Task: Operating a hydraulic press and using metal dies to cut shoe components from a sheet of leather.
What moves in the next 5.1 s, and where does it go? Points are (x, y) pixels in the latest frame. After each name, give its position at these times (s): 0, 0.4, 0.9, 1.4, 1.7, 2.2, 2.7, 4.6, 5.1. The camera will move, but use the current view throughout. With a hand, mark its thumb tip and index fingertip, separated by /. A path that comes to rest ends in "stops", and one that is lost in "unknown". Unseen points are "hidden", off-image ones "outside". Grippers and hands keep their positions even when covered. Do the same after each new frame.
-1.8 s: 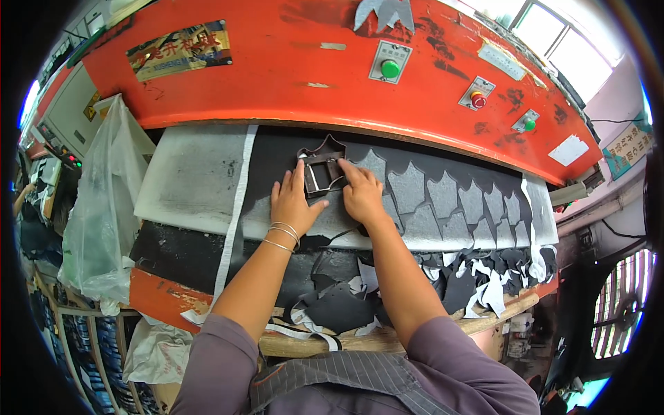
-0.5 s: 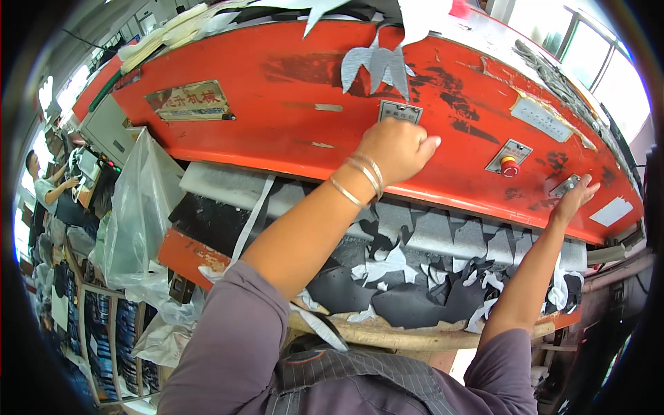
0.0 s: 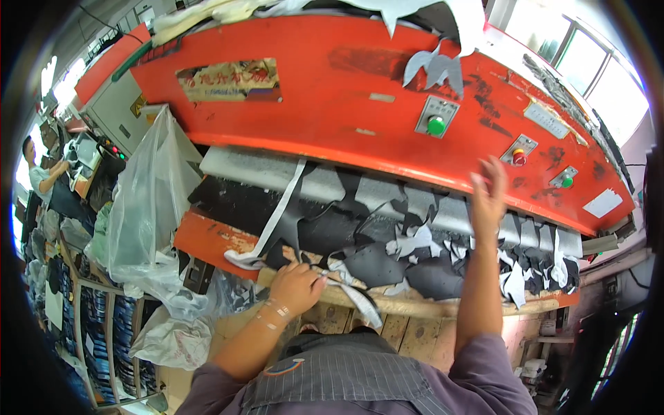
metal cutting die: hidden (363, 158) (388, 146) (362, 173) (335, 139) (329, 138) (332, 135) hidden hidden
cut leather piece: hidden hidden (377, 157) (352, 179) (337, 254) hidden hidden hidden hidden
left hand: (326, 285)/(313, 288) (318, 286)/(311, 287) (364, 183)/(360, 166) (353, 179)/(345, 175) (328, 258)/(335, 242) (310, 162)/(311, 142) (309, 156)/(315, 138) (462, 146)/(447, 153) (332, 283)/(323, 282)
right hand: (474, 176)/(489, 156) (362, 163)/(386, 153) (388, 153)/(388, 154) (369, 191)/(370, 186) (328, 153)/(348, 149) (348, 162)/(354, 145) (342, 159)/(347, 150) (585, 162)/(591, 168) (412, 157)/(420, 135)

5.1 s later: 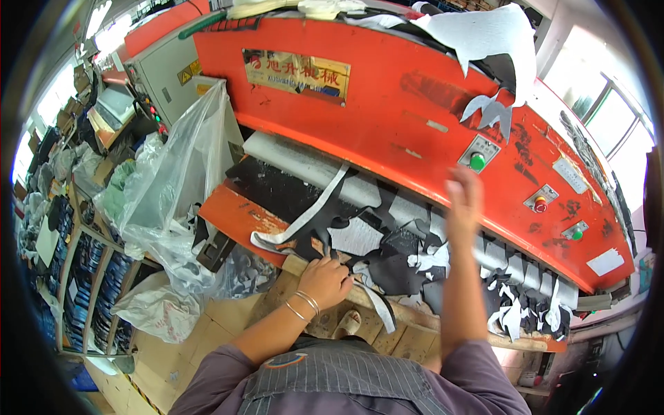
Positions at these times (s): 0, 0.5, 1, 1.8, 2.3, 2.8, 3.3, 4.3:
metal cutting die: hidden (369, 156) (395, 167) (516, 312) (529, 297) (529, 312) stops
sliding press table with cutting board: (384, 249) (395, 235) (447, 262) stops
stack of cut leather pieces: (394, 275) (394, 275) (394, 275) (394, 275) (394, 275) (402, 248) (404, 252) (453, 266)
cut leather piece: hidden hidden (377, 169) (339, 210) (331, 207) (372, 229) hidden hidden
left hand: (350, 280)/(342, 278) (353, 233)/(349, 229) (363, 184)/(355, 161) (334, 211)/(332, 193) (331, 221)/(319, 213) (392, 272)/(388, 254) (391, 246)/(382, 238) (438, 252)/(436, 244)
right hand: (449, 184)/(458, 167) (354, 151)/(384, 155) (394, 170)/(386, 170) (510, 309)/(515, 312) (525, 303)/(533, 299) (499, 317)/(506, 304) (486, 297)/(485, 295) (475, 293)/(477, 288)

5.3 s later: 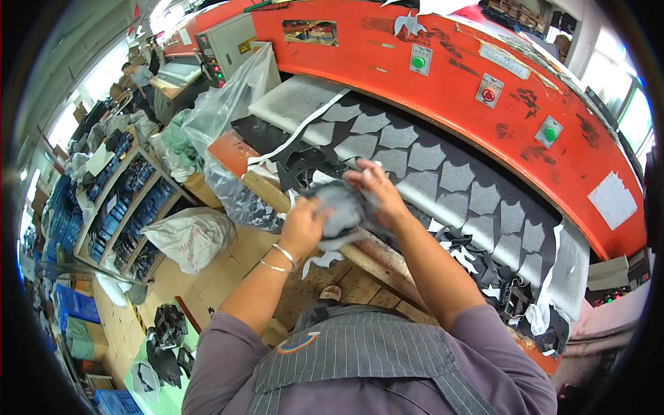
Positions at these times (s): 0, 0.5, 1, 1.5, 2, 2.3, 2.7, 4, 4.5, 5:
metal cutting die: (516, 303) (516, 303) (516, 303) (516, 303) (516, 303) (516, 303) (516, 303) (516, 303) (492, 279) (501, 284)
black leather sheet: (425, 171) (425, 171) (425, 171) (425, 171) (425, 171) (416, 171) (428, 166) (455, 176) (446, 177) (446, 177)
stack of cut leather pieces: (337, 211) (255, 187) (266, 215) (187, 368) (174, 384) (174, 384) hidden hidden hidden hidden
left hand: (328, 212)/(323, 206) (247, 193)/(244, 197) (260, 221)/(255, 222) (186, 374)/(188, 373) (212, 366)/(213, 367) (220, 223)/(220, 223) (352, 125)/(345, 121) (302, 124)/(300, 123) unknown
right hand: (362, 174)/(357, 161) (337, 216)/(335, 206) (356, 188)/(334, 185) (452, 180)/(448, 161) (469, 169)/(477, 155) (538, 227)/(549, 231) (539, 264)/(547, 276) (531, 291)/(534, 293) (491, 283)/(486, 278) (502, 279)/(497, 273)

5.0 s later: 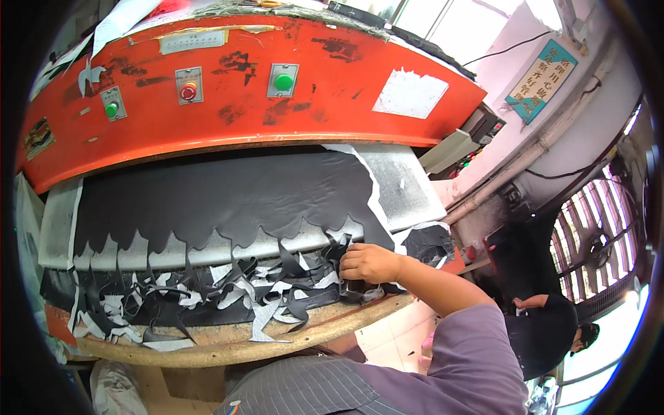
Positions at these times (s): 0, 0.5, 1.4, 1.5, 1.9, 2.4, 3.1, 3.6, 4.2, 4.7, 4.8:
metal cutting die: (359, 278) (355, 197) (340, 190) (344, 190) (342, 188) (344, 187) hidden hidden (342, 186) (360, 207) (358, 224)
sliding press table with cutting board: (249, 259) (249, 259) (249, 259) (249, 259) (249, 259) (249, 259) (249, 259) (244, 275) (253, 261) (260, 269) (260, 269)
right hand: (355, 276)/(345, 274) (367, 193)/(371, 197) (351, 212)/(354, 197) (353, 212)/(356, 197) (361, 214)/(371, 192) (360, 211)/(365, 194) (317, 173)/(338, 146) (311, 333)/(315, 306) (319, 279)/(328, 259) (348, 219)/(359, 200) (351, 244)/(354, 220)

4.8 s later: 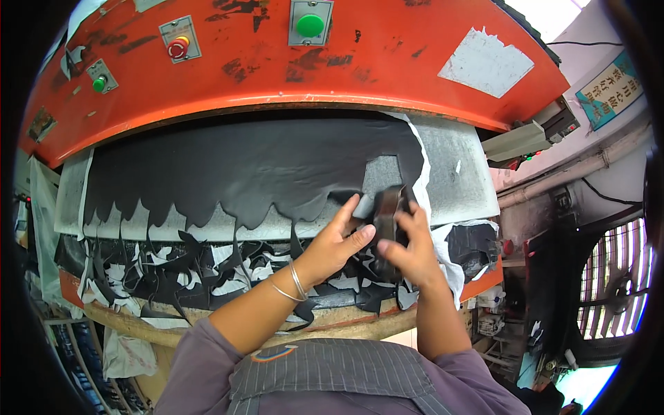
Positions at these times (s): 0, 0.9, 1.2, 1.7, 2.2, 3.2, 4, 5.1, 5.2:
metal cutting die: (390, 228) (332, 168) (336, 166) (334, 165) (337, 160) hidden (337, 173) (275, 174) (275, 173)
sliding press table with cutting board: (275, 242) (275, 242) (275, 242) (275, 242) (275, 242) (261, 267) (261, 247) stops
cut leather piece: (370, 213) (381, 290) (383, 310) (372, 314) stops
cut leather piece: hidden hidden hidden hidden hidden hidden hidden (327, 239) (350, 265)
left hand: (368, 231)/(359, 200) (387, 231)/(379, 212) (360, 315)/(371, 301) (317, 206)/(298, 169) (319, 204)/(299, 167) (272, 344)/(264, 334) (288, 228)/(292, 222) (359, 282)/(356, 269) (363, 303)/(361, 291)
right hand: (377, 247)/(389, 214) (312, 168)/(344, 155) (333, 178)/(351, 159) (350, 192)/(358, 173) (350, 193)/(363, 178) (305, 355)/(311, 336) (307, 195)/(351, 171) (264, 192)/(296, 173) (268, 190)/(298, 171)

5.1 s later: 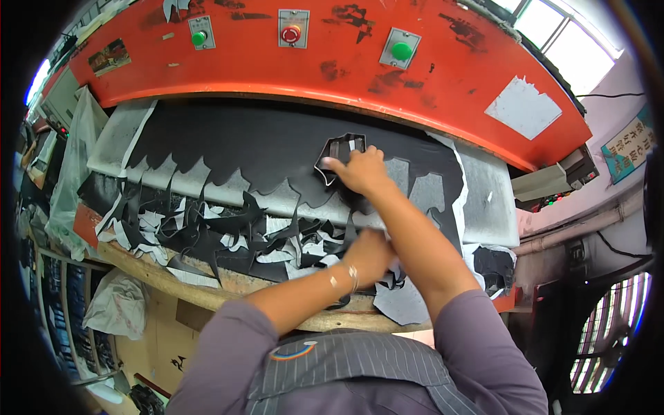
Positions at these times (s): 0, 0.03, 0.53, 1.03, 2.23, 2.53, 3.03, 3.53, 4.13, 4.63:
metal cutting die: (340, 156) (340, 155) (339, 162) (339, 159) hidden hidden (343, 166) (360, 223) (290, 151) (294, 147)
cut leather piece: (368, 226) (384, 254) (383, 286) (383, 286) (383, 286) (383, 286) (383, 286) (383, 286) hidden hidden
cut leather piece: hidden hidden hidden hidden hidden hidden hidden (348, 249) (388, 281) (388, 281)
left hand: (390, 270)/(389, 258) (389, 291)/(388, 281) (328, 196)/(309, 160) (328, 194)/(308, 159) (303, 329)/(298, 309) (305, 324)/(299, 306) (310, 193)/(310, 181) (340, 276)/(340, 270) (279, 185)/(261, 149) (282, 181)/(264, 147)
right hand: (326, 169)/(353, 163) (330, 168)/(355, 162) (355, 194)/(362, 170) (357, 192)/(375, 165) (318, 326)/(322, 310) (324, 323)/(327, 308) (320, 189)/(356, 169) (359, 257)/(357, 224) (309, 187)/(331, 161) (308, 187)/(331, 159)

